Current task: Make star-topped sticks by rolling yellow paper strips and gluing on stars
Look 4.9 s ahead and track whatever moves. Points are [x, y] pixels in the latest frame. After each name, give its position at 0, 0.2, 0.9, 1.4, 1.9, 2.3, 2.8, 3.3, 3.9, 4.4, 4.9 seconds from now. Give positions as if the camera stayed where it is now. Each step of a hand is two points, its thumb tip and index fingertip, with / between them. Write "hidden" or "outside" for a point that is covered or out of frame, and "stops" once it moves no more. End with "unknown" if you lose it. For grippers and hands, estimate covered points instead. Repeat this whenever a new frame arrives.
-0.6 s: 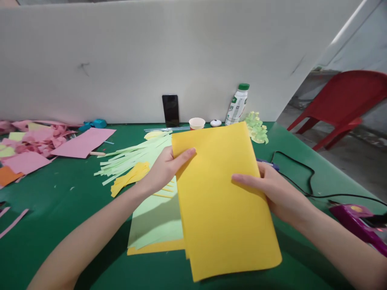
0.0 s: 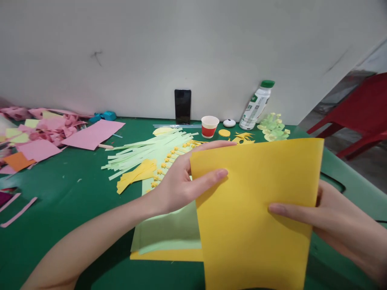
large yellow paper sheet: [254, 216] [260, 216] [261, 215] [259, 213] [256, 212] [255, 213] [254, 224] [255, 268] outside outside outside
left hand: [228, 170]/[236, 149] [230, 171]/[235, 151] [231, 173]/[238, 151] [227, 169]/[234, 145] [230, 180]/[248, 151] [225, 175]/[245, 152] [211, 157]/[219, 135] [174, 149]/[178, 126] [222, 253]/[198, 227] [190, 248]/[159, 227] [195, 240]/[172, 234]
right hand: [265, 207]/[255, 186] [268, 210]/[258, 184] [269, 212]/[262, 184] [268, 209]/[257, 182] [271, 223]/[259, 186] [267, 214]/[254, 180] [283, 185]/[275, 201] unknown

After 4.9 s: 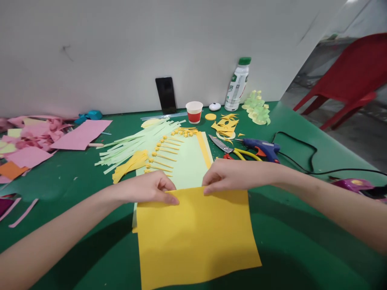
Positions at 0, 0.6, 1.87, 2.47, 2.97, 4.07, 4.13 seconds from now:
large yellow paper sheet: [197, 235] [203, 234] [210, 216] [222, 217] [214, 222] [216, 209] [212, 211]
left hand: [181, 205]/[161, 204] [184, 208]/[162, 205] [198, 181]/[202, 184] [184, 183]/[186, 188] [204, 184]/[205, 182] [181, 176]/[182, 170] [187, 183]/[186, 183]
right hand: [203, 194]/[212, 200] [218, 186]/[216, 186] [213, 182]/[230, 180] unknown

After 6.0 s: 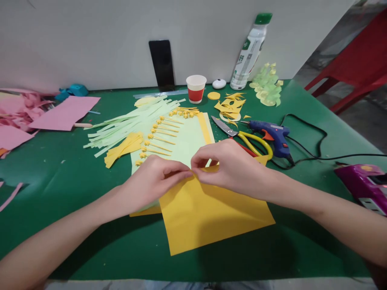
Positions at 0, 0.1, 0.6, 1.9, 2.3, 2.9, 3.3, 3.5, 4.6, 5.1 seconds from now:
large yellow paper sheet: [215, 207] [210, 201] [188, 153] [195, 193] [209, 210] [223, 187] [219, 198] [218, 196] [207, 188] [209, 189]
left hand: [190, 172]/[189, 181] [186, 171]/[184, 179] [144, 149]/[146, 150] [184, 174]/[187, 168] [216, 187]/[210, 196] [192, 169]/[172, 178] [193, 174]/[183, 186] [189, 172]/[191, 182] [183, 162]/[190, 162] [187, 155]/[190, 159]
right hand: [201, 169]/[200, 174] [212, 163]/[211, 169] [260, 115]/[243, 130] unknown

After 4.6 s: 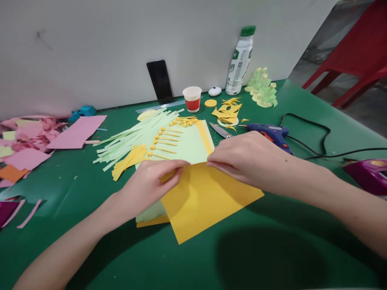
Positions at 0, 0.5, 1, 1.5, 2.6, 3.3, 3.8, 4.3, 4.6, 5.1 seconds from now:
large yellow paper sheet: [207, 196] [208, 196] [212, 167] [215, 144] [223, 135] [260, 123] [218, 120] [212, 132] [206, 130] [205, 129]
left hand: [182, 172]/[189, 171] [186, 164]/[190, 168] [167, 157]/[170, 162] [184, 163]/[187, 174] [176, 153]/[183, 150] unknown
right hand: [213, 162]/[217, 169] [221, 162]/[231, 174] unknown

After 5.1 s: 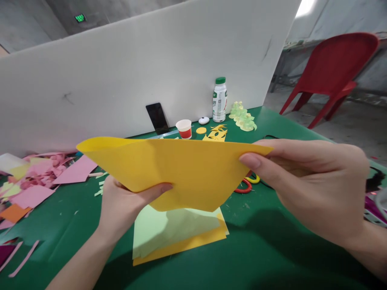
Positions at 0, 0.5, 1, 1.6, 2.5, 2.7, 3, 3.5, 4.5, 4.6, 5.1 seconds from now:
large yellow paper sheet: [180, 172] [180, 171] [181, 174] [182, 173] [183, 239] [189, 263] [185, 273] [186, 263] [186, 258] [189, 256] [188, 246]
left hand: [170, 180]/[156, 167] [169, 180]/[156, 168] [170, 181]/[156, 169] [169, 179]/[161, 171] [177, 187]/[164, 200] [197, 219]/[175, 226] [200, 228]/[173, 230] [198, 224]/[175, 227] [195, 215]/[169, 219] [194, 216]/[173, 221] [191, 206]/[181, 221]
right hand: [239, 154]/[247, 171] [240, 157]/[248, 173] [240, 154]/[255, 175] [238, 155]/[250, 174] [237, 142]/[236, 142] [209, 191]/[209, 189] [200, 221]/[208, 231] [202, 208]/[204, 215] [209, 188]/[210, 194] [207, 189]/[207, 196] [209, 192]/[210, 199]

